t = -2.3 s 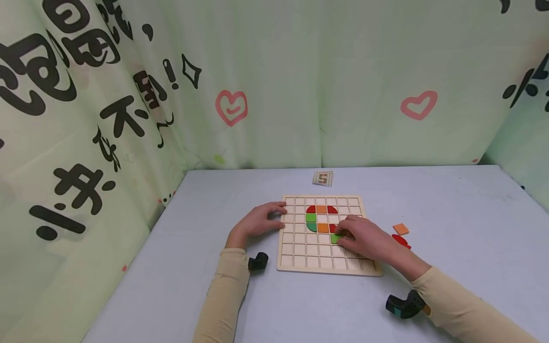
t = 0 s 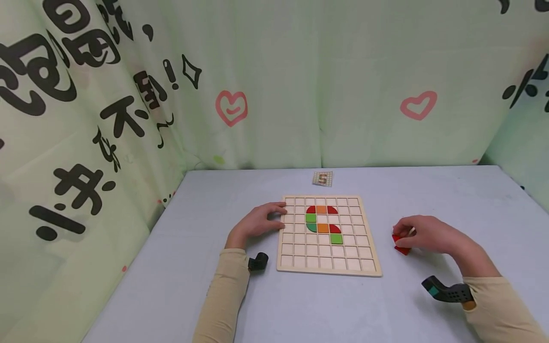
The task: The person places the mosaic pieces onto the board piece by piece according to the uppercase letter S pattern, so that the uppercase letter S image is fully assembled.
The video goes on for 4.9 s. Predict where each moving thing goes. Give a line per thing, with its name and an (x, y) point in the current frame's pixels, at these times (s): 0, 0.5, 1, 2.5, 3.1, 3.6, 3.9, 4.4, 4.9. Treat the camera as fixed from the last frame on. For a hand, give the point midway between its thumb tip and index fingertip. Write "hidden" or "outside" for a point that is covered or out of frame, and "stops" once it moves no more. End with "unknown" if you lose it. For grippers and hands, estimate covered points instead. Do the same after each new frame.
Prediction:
red quarter-circle tile: (398, 239) (385, 236) (382, 237) (379, 236) (379, 238) (379, 238) (380, 237) (352, 247) (337, 250)
right hand: (399, 239) (388, 235) (387, 236) (380, 237) (382, 239) (382, 238) (383, 238) (356, 248) (343, 250)

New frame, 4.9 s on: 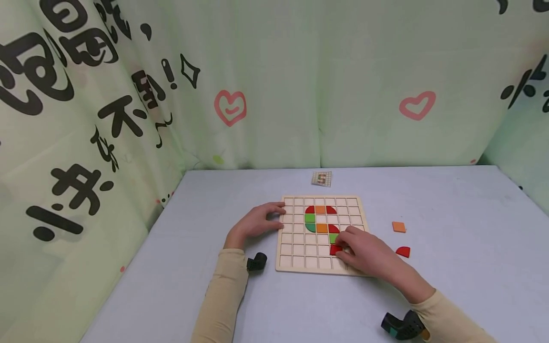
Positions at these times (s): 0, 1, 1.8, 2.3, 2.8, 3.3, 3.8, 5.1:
orange square tile: (399, 227) (399, 227) (399, 227) (399, 227) (399, 227) (399, 227) (399, 227) (373, 224)
right hand: (342, 250) (341, 249) (340, 249) (350, 236) (402, 213) (408, 221) (402, 226) (375, 225)

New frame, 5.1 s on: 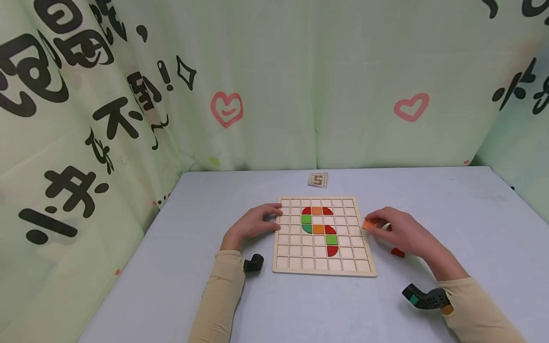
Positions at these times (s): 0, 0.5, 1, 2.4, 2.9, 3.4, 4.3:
orange square tile: (369, 225) (340, 235) (326, 249) (320, 251) stops
right hand: (371, 225) (342, 236) (329, 249) (327, 251) (327, 251) (329, 251) (348, 236)

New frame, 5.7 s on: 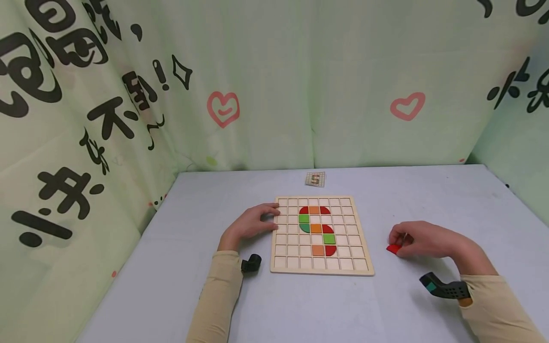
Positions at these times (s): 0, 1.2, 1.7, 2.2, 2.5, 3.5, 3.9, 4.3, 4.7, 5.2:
red quarter-circle tile: (394, 249) (379, 232) (375, 232) (377, 227) (376, 231) (371, 233) (367, 230) (344, 237) (317, 246) (305, 248)
right hand: (398, 248) (383, 234) (380, 234) (382, 230) (377, 234) (375, 235) (370, 234) (347, 239) (321, 247) (313, 248)

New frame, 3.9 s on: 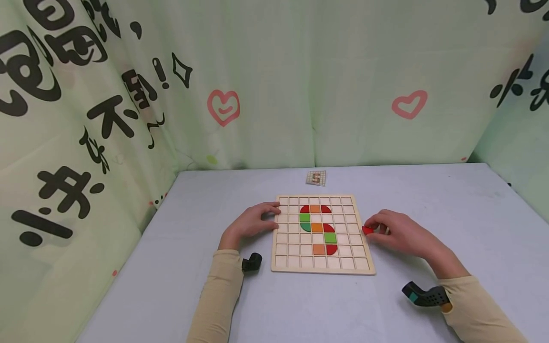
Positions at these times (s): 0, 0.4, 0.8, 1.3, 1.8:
red quarter-circle tile: (368, 230) (345, 236) (317, 246) (306, 247) (306, 247)
right hand: (371, 233) (348, 238) (322, 247) (314, 248) (314, 247)

